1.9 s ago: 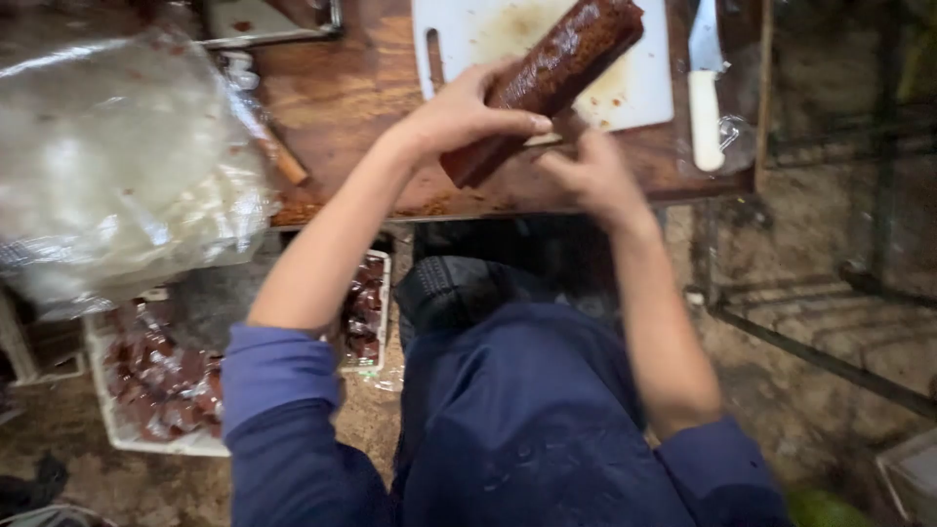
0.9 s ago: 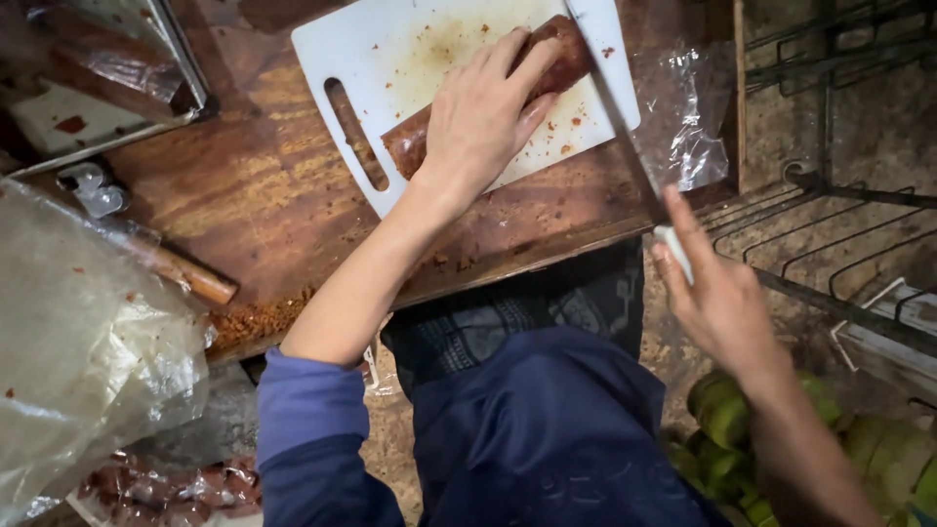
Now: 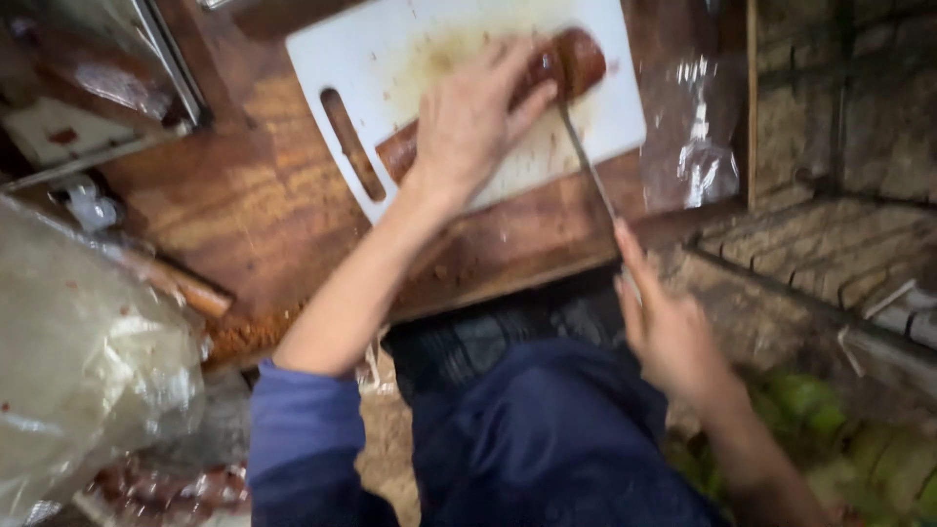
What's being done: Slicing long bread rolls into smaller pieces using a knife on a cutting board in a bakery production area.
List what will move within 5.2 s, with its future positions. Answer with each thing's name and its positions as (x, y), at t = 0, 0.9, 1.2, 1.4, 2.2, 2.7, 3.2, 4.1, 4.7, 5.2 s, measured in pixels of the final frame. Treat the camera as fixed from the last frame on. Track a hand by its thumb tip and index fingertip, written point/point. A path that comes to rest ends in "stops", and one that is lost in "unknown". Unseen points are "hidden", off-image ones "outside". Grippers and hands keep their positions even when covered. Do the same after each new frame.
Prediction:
white-handled knife: (597, 190) (538, 103) (580, 180) (600, 181) (572, 194) (568, 195) (536, 179) (481, 150) (533, 217) (459, 163)
left hand: (552, 87)/(542, 39) (527, 104)/(521, 66) (538, 121)/(525, 57) (502, 140)/(502, 86) (511, 124)/(507, 78) (485, 144)/(488, 94) (494, 124)/(480, 88) (485, 144)/(476, 108) (463, 169)/(450, 121) (473, 151)/(454, 120)
right hand: (619, 292)/(622, 227) (563, 191)/(562, 125) (604, 267)/(601, 204) (637, 302)/(639, 232) (610, 294)/(605, 231) (622, 307)/(612, 239) (582, 285)/(580, 218) (536, 227)/(521, 161) (595, 324)/(586, 264) (512, 236)/(499, 171)

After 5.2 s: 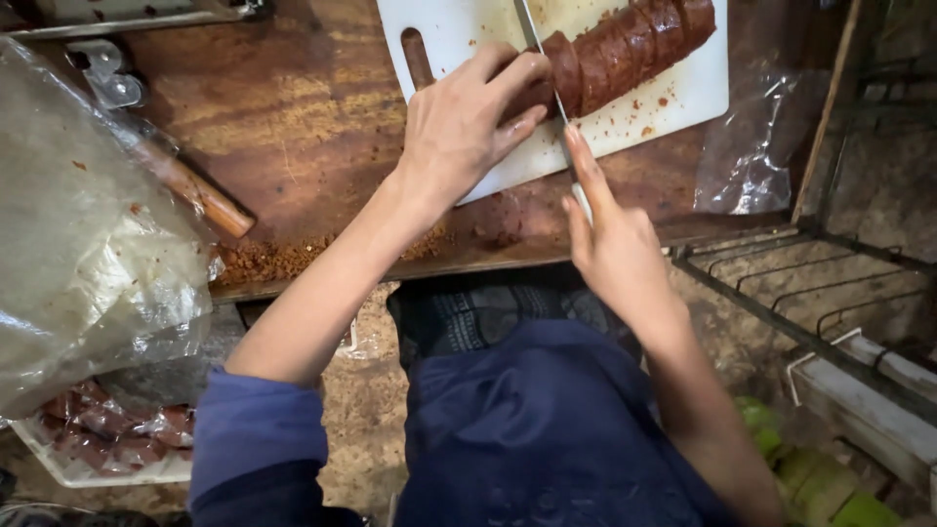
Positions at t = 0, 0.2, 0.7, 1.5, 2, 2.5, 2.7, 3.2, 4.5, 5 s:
brown bread roll: (589, 70) (581, 82) (585, 69) (587, 70) (586, 66) (587, 70) (581, 64) (546, 41) outside outside
white-handled knife: (559, 105) (579, 205) (581, 206) (596, 199) (508, 112) (614, 252) (763, 272) (710, 61) (705, 104) (705, 104)
left hand: (546, 108)/(539, 68) (545, 119)/(535, 73) (521, 138)/(521, 84) (503, 147)/(502, 99) (494, 132)/(488, 96) (509, 150)/(479, 68) (571, 123)/outside (642, 57)/outside unknown
right hand: (565, 206)/(572, 133) (600, 327)/(601, 267) (606, 339)/(615, 274) (617, 334)/(625, 260) (525, 223)/(528, 156) (627, 364)/(650, 292) (720, 371)/(764, 318) (692, 171)/(745, 103) outside outside

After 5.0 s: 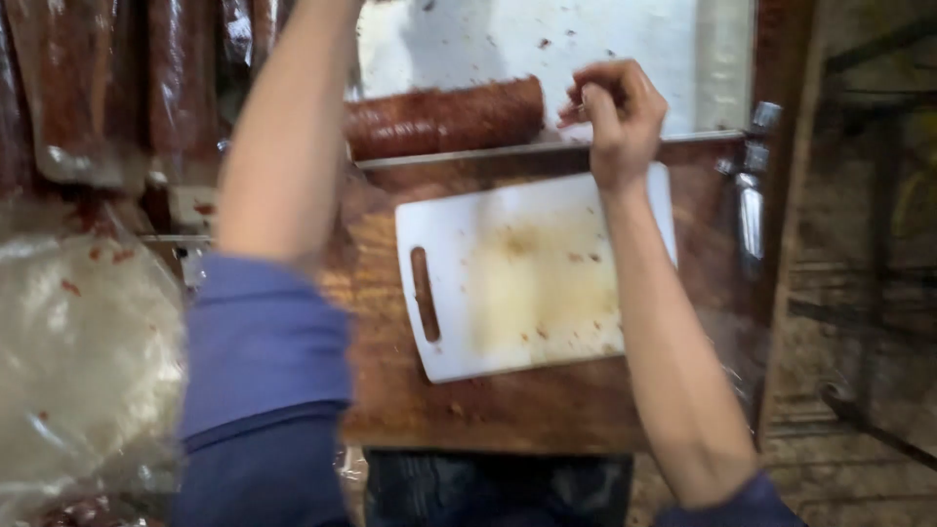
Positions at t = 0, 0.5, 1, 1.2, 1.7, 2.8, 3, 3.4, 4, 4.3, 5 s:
brown bread roll: hidden (561, 328) (573, 339) (578, 343) (590, 354) (570, 365) (568, 365) (582, 362) (536, 283) (522, 264) (523, 280)
white-handled knife: (644, 331) (644, 331) (644, 331) (644, 331) (644, 331) (644, 331) (644, 331) (644, 331) (644, 331) (640, 309) (658, 266)
clear plastic wrapper: hidden (553, 307) (711, 334) (864, 500) outside (27, 349) (35, 349) (48, 340) stops
left hand: (466, 34)/outside (606, 414)/(542, 360) (686, 409)/(678, 393) outside outside (31, 350)/outside (72, 325)/(38, 292) (538, 415)/(544, 346) (565, 334)/(550, 259) (544, 289)/(553, 228) (544, 312)/(556, 248)
right hand: (588, 96)/(579, 90) (592, 288)/(549, 261) (644, 343)/(613, 348) (640, 332)/(607, 306) (629, 352)/(610, 314) (600, 369)/(589, 344) (599, 370)/(593, 345) (595, 351)/(585, 318) (607, 376)/(589, 309) (667, 383)/(686, 367) (713, 366)/(731, 339)

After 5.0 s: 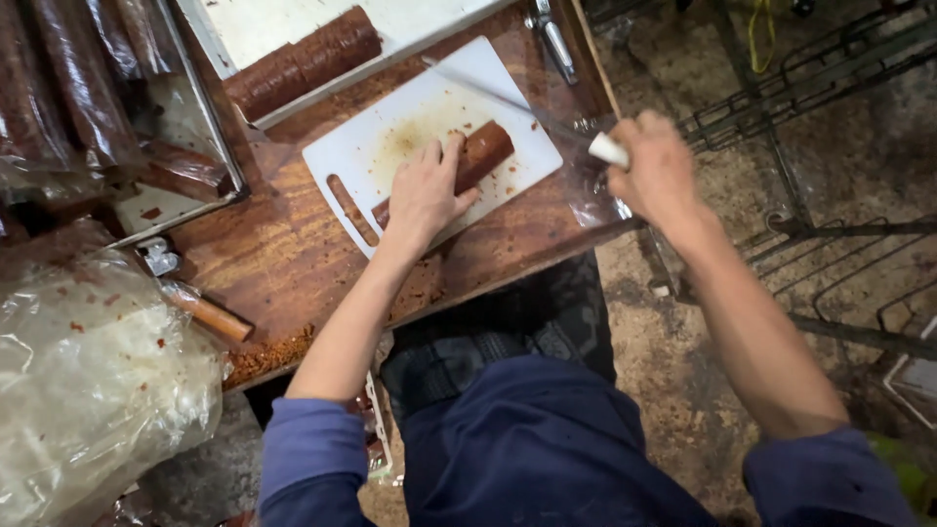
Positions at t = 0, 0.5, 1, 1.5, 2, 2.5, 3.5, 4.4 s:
white-handled knife: (549, 122) (599, 205) (561, 211) (501, 159) (534, 198) (544, 205) (512, 195) (529, 201)
left hand: (475, 192)/(459, 134) (505, 169)/(483, 126) (494, 160)/(487, 136) (490, 156)/(486, 131) (485, 149)/(475, 125) (473, 171)/(463, 141) (473, 156)/(461, 132) (462, 176)/(453, 145)
right hand: (617, 169)/(616, 139) (630, 272)/(634, 220) (604, 285)/(594, 238) (542, 224)/(524, 182) (580, 276)/(556, 227) (596, 287)/(580, 231) (559, 272)/(541, 216) (588, 291)/(563, 234)

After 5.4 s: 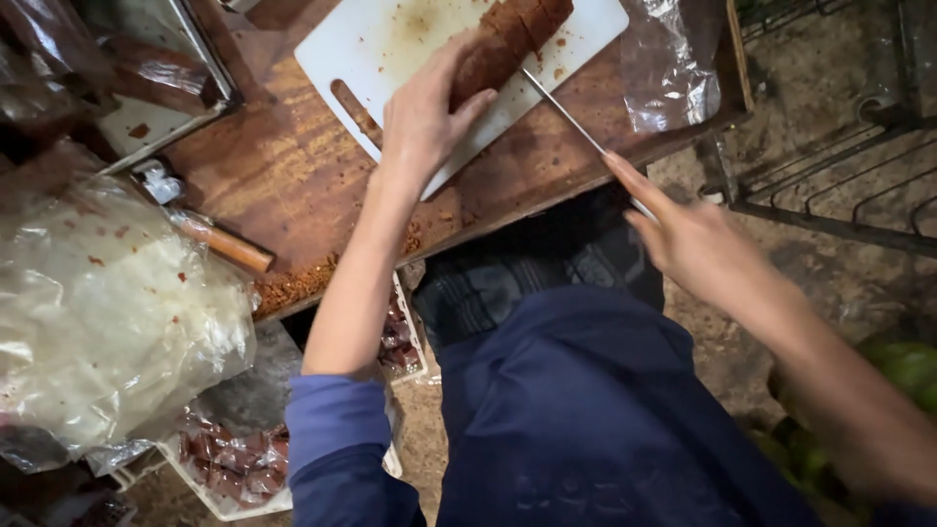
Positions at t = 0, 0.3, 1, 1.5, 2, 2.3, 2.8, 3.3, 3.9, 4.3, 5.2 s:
white-handled knife: (577, 127) (566, 131) (547, 137) (552, 147) (524, 140) (546, 152) (510, 139) (520, 167) (485, 150) (503, 186) (466, 156)
left hand: (498, 94)/(487, 44) (486, 99)/(478, 53) (487, 88)/(471, 55) (471, 114)/(463, 74) (471, 98)/(454, 67) (473, 128)/(449, 79) (465, 126)/(451, 90) (471, 135)/(450, 84) (450, 145)/(437, 108) (445, 139)/(430, 102) (435, 152)/(424, 126)
right hand: (631, 230)/(615, 155) (629, 240)/(609, 170) (599, 232)/(581, 168) (621, 251)/(600, 186) (577, 231)/(559, 166) (611, 252)/(588, 185) (566, 235)/(543, 163) (578, 260)/(553, 196) (540, 236)/(515, 171) (553, 269)/(529, 207) (522, 245)/(495, 179)

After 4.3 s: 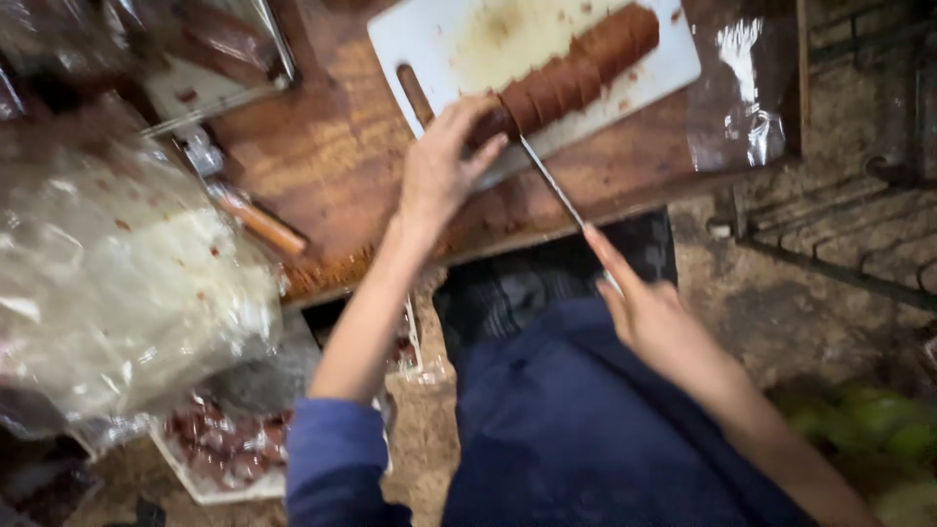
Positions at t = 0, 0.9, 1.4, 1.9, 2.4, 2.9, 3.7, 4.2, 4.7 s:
brown bread roll: (562, 83) (570, 81) (571, 71) (571, 76) (564, 89) (565, 94) outside outside outside
white-handled knife: (559, 195) (527, 160) (540, 188) (760, 100) (707, 39) stops
left hand: (508, 140)/(500, 102) (495, 152)/(492, 125) (495, 144)/(479, 115) (558, 147)/(518, 47) (588, 121)/(568, 43) (545, 153)/(503, 101) outside outside outside
right hand: (600, 283)/(586, 219) (572, 256)/(556, 188) (593, 285)/(570, 226) (783, 204)/(786, 150) (678, 102)/(684, 9) (594, 110)/(601, 20) outside outside outside

